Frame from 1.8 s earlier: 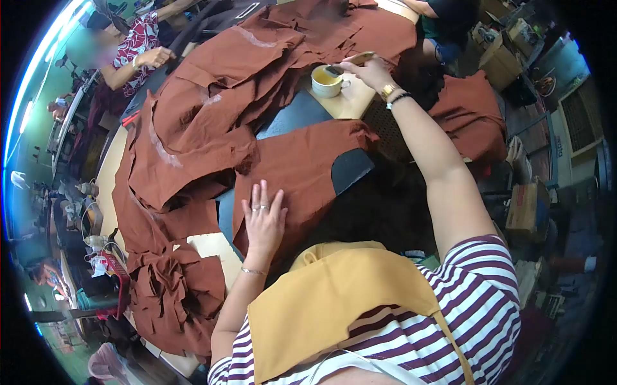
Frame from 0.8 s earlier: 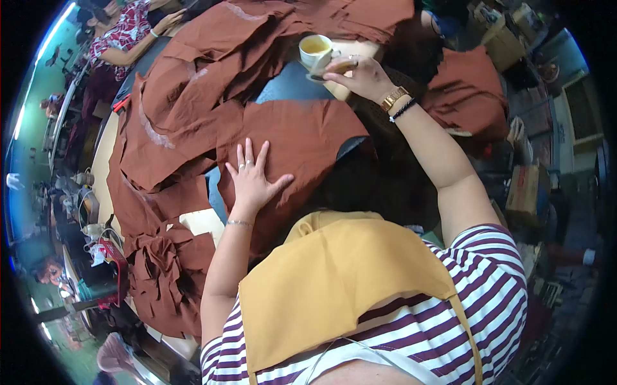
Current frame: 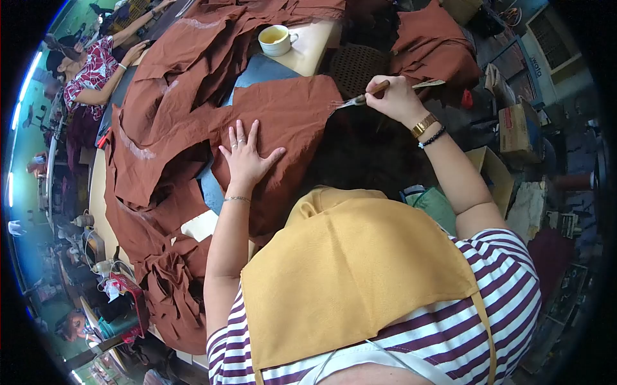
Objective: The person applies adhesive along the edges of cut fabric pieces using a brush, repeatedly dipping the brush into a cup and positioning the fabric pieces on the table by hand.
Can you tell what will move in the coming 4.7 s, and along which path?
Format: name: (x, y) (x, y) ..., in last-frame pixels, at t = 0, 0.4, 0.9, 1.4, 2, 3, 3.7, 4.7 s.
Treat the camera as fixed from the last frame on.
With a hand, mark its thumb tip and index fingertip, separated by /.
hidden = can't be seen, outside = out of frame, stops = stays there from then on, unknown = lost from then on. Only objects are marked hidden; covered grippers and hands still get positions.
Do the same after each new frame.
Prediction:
wooden-handled glue brush: (362, 97) (357, 89) (354, 95) (342, 105) (345, 106) (335, 132) (305, 148) (284, 165)
rust-brown cut fabric piece: (280, 135) (277, 133) (277, 127) (277, 122) hidden (260, 139) (256, 142) (261, 140)
right hand: (366, 95)/(367, 92) (353, 92)/(355, 87) (355, 92)/(357, 89) (338, 110)/(339, 105) (346, 104)/(347, 100) (336, 129)/(336, 124) (302, 151)/(301, 146) (283, 169)/(280, 163)

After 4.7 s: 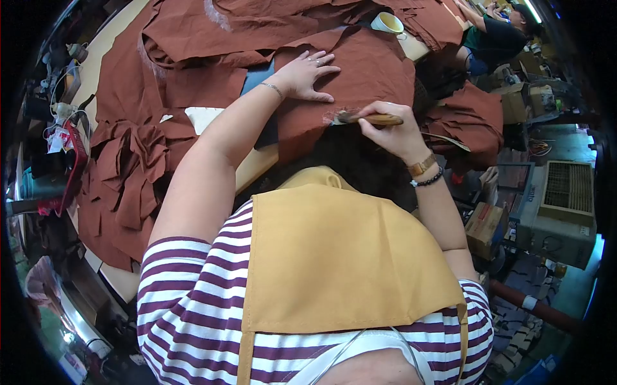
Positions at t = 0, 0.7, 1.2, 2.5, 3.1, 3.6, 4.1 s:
wooden-handled glue brush: (368, 118) (358, 126) (374, 59) (321, 53) (446, 85) (430, 50) (482, 68)
rust-brown cut fabric piece: (345, 85) (345, 83) (345, 79) outside stops
rust-brown cut fabric piece: hidden hidden hidden hidden (232, 62) (392, 51) (432, 69)
left hand: (330, 101)/(338, 68) (330, 78)/(320, 41) (297, 55)/(287, 52) (147, 298)/(135, 301) (197, 24)/(186, 24) outside (493, 37)/(491, 35)
right hand: (365, 121)/(365, 114) (357, 132)/(356, 125) (387, 58)/(377, 51) (320, 56)/(312, 47) (440, 80)/(433, 72) (380, 75)/(418, 45) (448, 51)/(474, 55)

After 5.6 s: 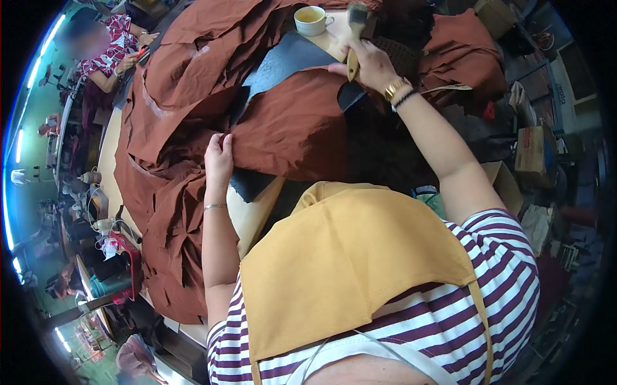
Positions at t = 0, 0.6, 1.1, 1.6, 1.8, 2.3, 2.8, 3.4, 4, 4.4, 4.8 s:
wooden-handled glue brush: (355, 43) (436, 47) (392, 28) outside (317, 3) outside (374, 18) (381, 93) (374, 83) (371, 89) (377, 89)
rust-brown cut fabric piece: (289, 125) (313, 129) (330, 110) (322, 110) (318, 109) (309, 108) (300, 115) (306, 117) (309, 113) (310, 111) (308, 107)
left hand: (230, 134)/(226, 136) (210, 235)/(206, 230) (301, 118)/(283, 95) (309, 123)/(298, 99) (323, 123)/(297, 101) (315, 127)/(297, 105) (308, 125)/(283, 95) (314, 122)/(295, 88) unknown
right hand: (335, 63)/(348, 48) (410, 55)/(425, 50) (376, 38)/(383, 30) (314, 3)/outside (308, 6)/(319, 2) outside (381, 15)/(372, 14) (381, 96)/(382, 91) (370, 87)/(372, 83) (368, 95)/(369, 90) (373, 93)/(374, 88)

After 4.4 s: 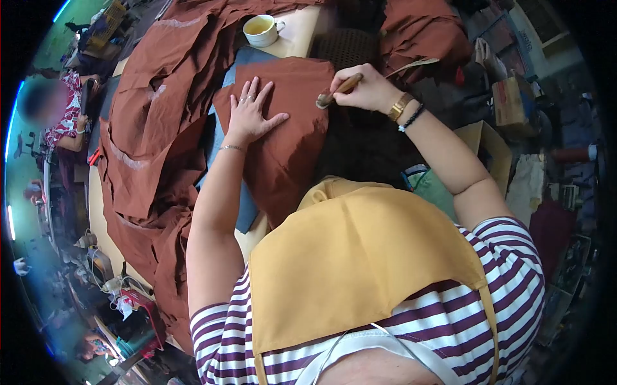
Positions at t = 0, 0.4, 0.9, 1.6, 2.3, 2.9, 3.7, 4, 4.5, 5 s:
wooden-handled glue brush: (339, 90) (345, 88) (343, 89) (347, 84) (360, 82) (342, 112) (305, 142) (295, 156) (285, 175) (290, 168)
rust-brown cut fabric piece: (282, 125) (278, 125) (274, 122) (274, 114) (276, 108) (277, 109) (277, 109) (276, 109) (281, 109) (282, 108)
left hand: (285, 117)/(270, 83) (284, 97)/(272, 64) (243, 153)/(240, 149) (265, 170)/(245, 140) (261, 181)/(240, 141) (260, 190)/(237, 149) unknown
right hand: (338, 97)/(337, 91) (342, 93)/(341, 88) (341, 92)/(339, 86) (350, 86)/(349, 80) (356, 87)/(354, 79) (341, 112)/(341, 107) (300, 149)/(297, 143) (290, 162)/(287, 155) (286, 181)/(281, 177) (294, 175)/(287, 170)

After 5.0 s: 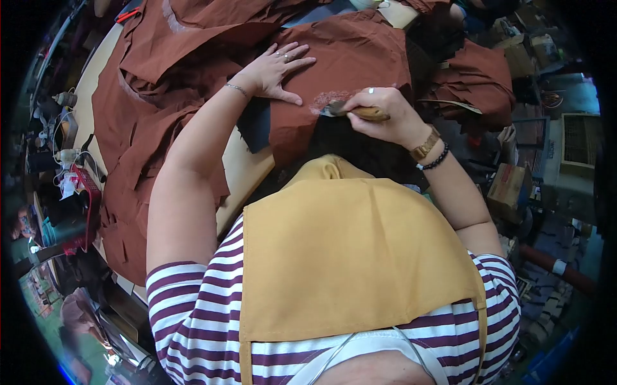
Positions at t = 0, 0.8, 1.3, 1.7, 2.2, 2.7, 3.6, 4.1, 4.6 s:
wooden-handled glue brush: (355, 111) (465, 120) (494, 136) (481, 110) (430, 48) (389, 44) outside hidden hidden
rust-brown cut fabric piece: (333, 69) (379, 47) hidden outside stops
rust-brown cut fabric piece: hidden hidden hidden hidden (153, 147) (161, 142) outside (477, 22) (548, 121)
left hand: (298, 103)/(313, 58) (325, 33)/(325, 24) unknown
right hand: (354, 118)/(351, 111) (464, 119)/(463, 114) (494, 137)/(493, 131) (480, 109)/(479, 105) (423, 47)/(415, 39) (377, 51)/(375, 45) (351, 8)/outside unknown

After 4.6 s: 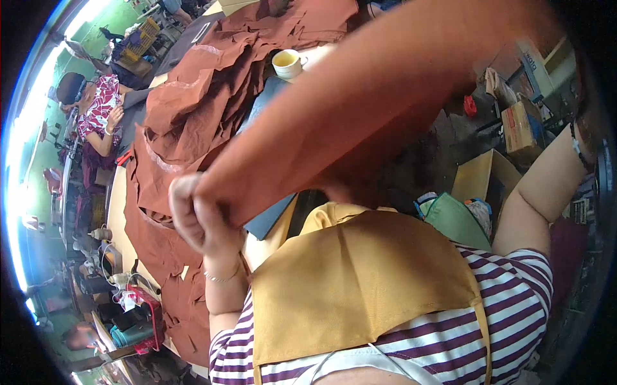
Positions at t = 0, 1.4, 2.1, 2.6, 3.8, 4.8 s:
wooden-handled glue brush: hidden (326, 109) (349, 98) (381, 113) (298, 38) (372, 88)
rust-brown cut fabric piece: (357, 111) (290, 142) (292, 139) (296, 140) (289, 142) (293, 149)
left hand: (210, 187)/(215, 183) (248, 162)/(231, 160) (284, 157)/(267, 138) (314, 163)/(282, 141) (299, 171)/(274, 154) (304, 163)/(278, 139)

